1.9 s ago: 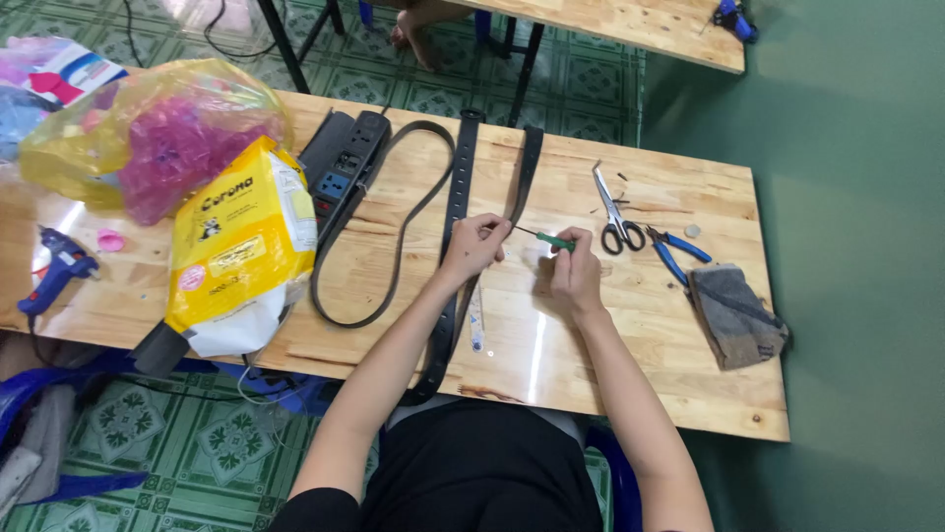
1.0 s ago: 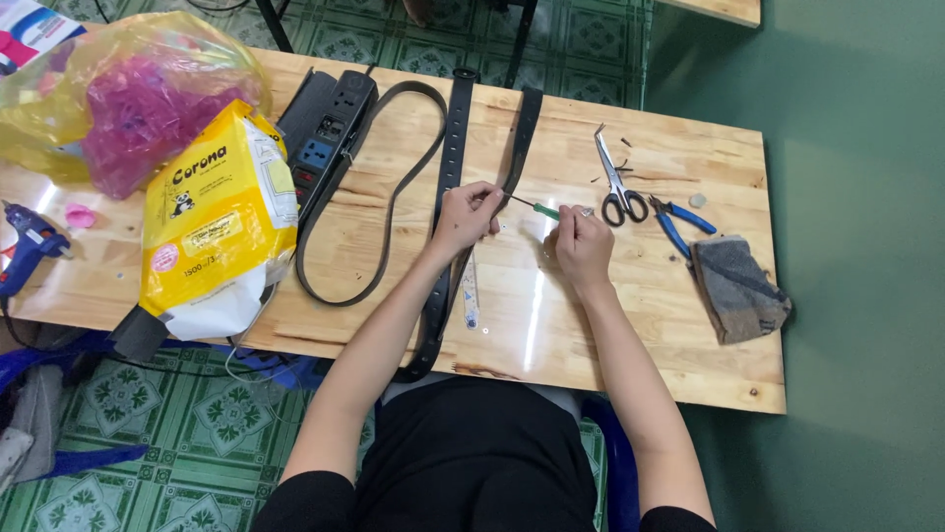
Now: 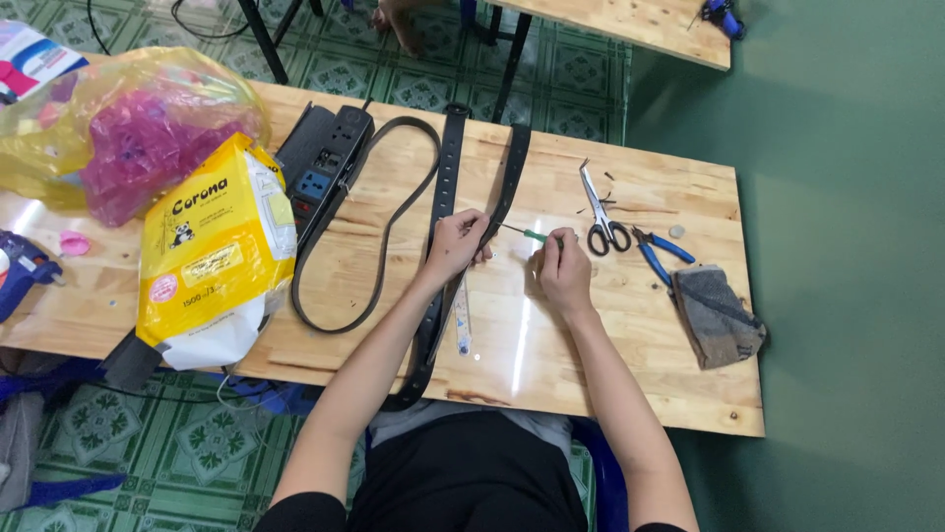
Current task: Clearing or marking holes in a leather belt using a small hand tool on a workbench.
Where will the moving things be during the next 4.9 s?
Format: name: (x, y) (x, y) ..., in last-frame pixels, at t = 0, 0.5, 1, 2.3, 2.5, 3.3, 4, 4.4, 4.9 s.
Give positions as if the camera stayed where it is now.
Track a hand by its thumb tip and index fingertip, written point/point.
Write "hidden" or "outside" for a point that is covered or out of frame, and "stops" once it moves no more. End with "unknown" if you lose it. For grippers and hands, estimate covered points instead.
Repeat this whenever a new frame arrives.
right hand: (551, 236)/(550, 241) (550, 239)/(541, 236) (533, 249)/(530, 234) (538, 247)/(533, 241) (538, 246)/(534, 240) (542, 245)/(537, 239) (533, 249)/(529, 249) (528, 252)/(536, 245) (533, 249)/(546, 242)

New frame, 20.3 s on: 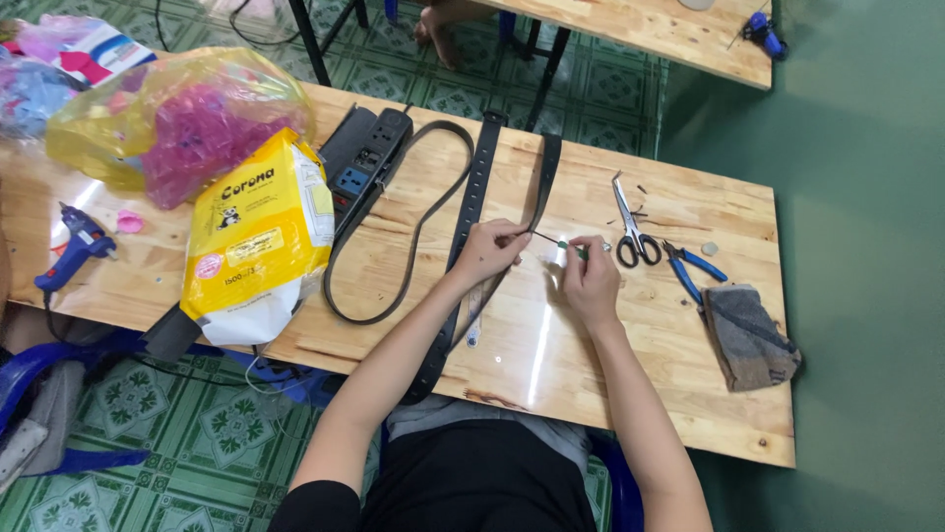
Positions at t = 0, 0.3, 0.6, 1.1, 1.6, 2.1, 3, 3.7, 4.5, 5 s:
green-handled awl: (565, 245) (563, 246) (565, 247) (566, 245) (565, 249) (577, 244) (556, 250) (552, 254) (545, 248) (540, 244)
left hand: (527, 239)/(532, 223) (526, 236)/(530, 222) (525, 235)/(528, 222) (526, 232)/(531, 218) (527, 233)/(532, 219) (532, 251)/(533, 222) (527, 243)/(545, 241) (521, 248)/(533, 224) (518, 244)/(535, 228) (516, 240)/(529, 219)
right hand: (568, 249)/(572, 247) (568, 248)/(571, 249) (564, 253)/(572, 243) (569, 249)/(574, 241) (562, 255)/(571, 243) (573, 247)/(580, 242) (559, 256)/(558, 250) (551, 257)/(554, 253) (539, 251)/(545, 258) (557, 256)/(549, 242)

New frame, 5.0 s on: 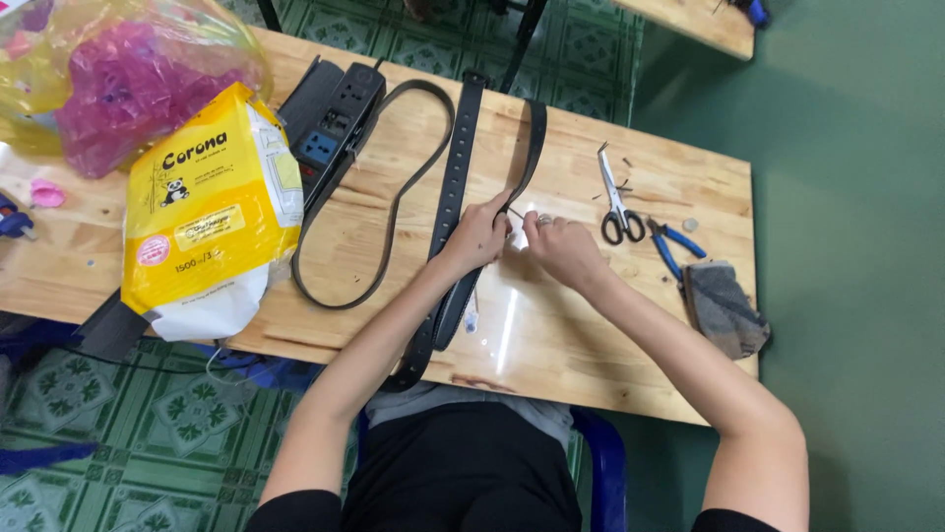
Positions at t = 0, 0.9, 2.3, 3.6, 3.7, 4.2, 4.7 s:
green-handled awl: (526, 220) (529, 220) (523, 219) (522, 216) (523, 212) (524, 222) (556, 227)
left hand: (504, 217)/(517, 194) (504, 220)/(515, 197) (505, 220)/(520, 198) (502, 215)/(516, 197) (503, 215)/(517, 197) (511, 213)/(522, 195) (517, 200)/(523, 208)
right hand: (543, 233)/(535, 218) (525, 223)/(523, 227) (532, 234)/(528, 224) (521, 212)/(516, 223) (521, 217)/(521, 220) (524, 229)/(527, 224) (554, 225)/(551, 219)

